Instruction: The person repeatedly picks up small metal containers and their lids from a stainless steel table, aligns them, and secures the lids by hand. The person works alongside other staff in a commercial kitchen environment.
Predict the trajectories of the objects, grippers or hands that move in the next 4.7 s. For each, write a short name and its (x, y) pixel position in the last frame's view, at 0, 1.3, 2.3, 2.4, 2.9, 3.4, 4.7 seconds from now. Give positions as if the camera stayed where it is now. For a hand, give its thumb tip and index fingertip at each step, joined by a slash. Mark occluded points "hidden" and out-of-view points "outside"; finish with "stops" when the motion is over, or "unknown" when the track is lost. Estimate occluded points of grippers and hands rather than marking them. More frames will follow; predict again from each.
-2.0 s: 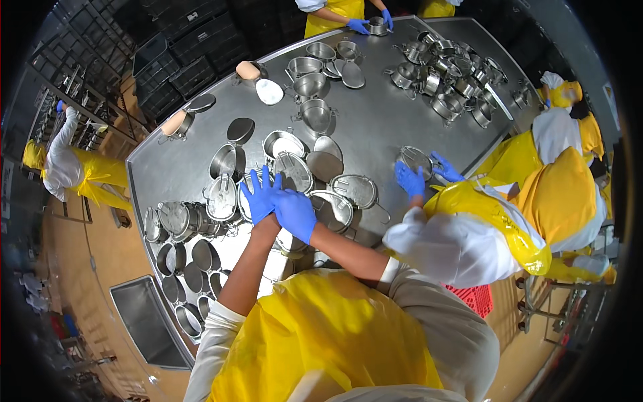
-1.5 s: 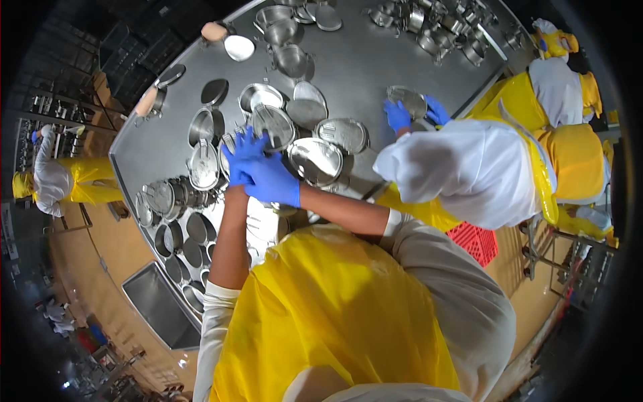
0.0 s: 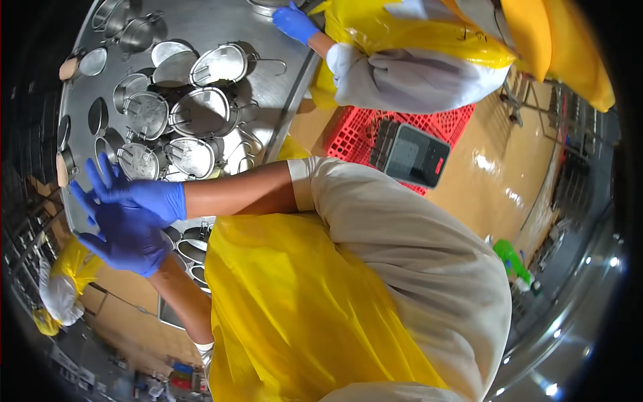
left hand: (77, 236)/(78, 176) (177, 393)/(156, 389) outside outside unknown
right hand: (104, 194)/(93, 193) (188, 384)/(163, 367) outside outside outside/(142, 398) (168, 386)/(154, 376) (173, 370)/(174, 380)

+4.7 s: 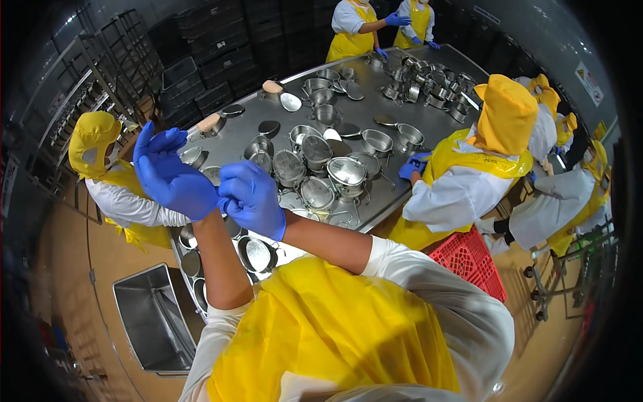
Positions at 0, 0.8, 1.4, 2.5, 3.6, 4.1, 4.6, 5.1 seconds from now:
left hand: (142, 159)/(149, 125) (206, 153)/(218, 145) (199, 133)/(205, 112) (259, 157)/(275, 132) (289, 182)/(277, 149) (302, 193)/(292, 153) (205, 163)/(211, 134) (126, 203)/(152, 124)
right hand: (229, 193)/(226, 189) (215, 232)/(216, 230) (241, 183)/(250, 175) (275, 155)/(260, 143) (275, 154)/(273, 128) (316, 143)/(276, 139) (233, 226)/(221, 215) (241, 216)/(171, 217)

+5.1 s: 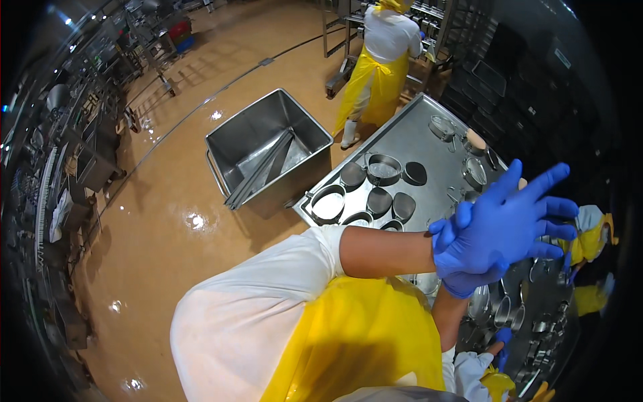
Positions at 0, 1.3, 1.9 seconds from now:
left hand: (514, 166)/(564, 173) (526, 173)/(525, 128) (476, 288)/(522, 258)
right hand: (510, 282)/(480, 198) (485, 201)/(502, 167) (496, 262)/(522, 194)

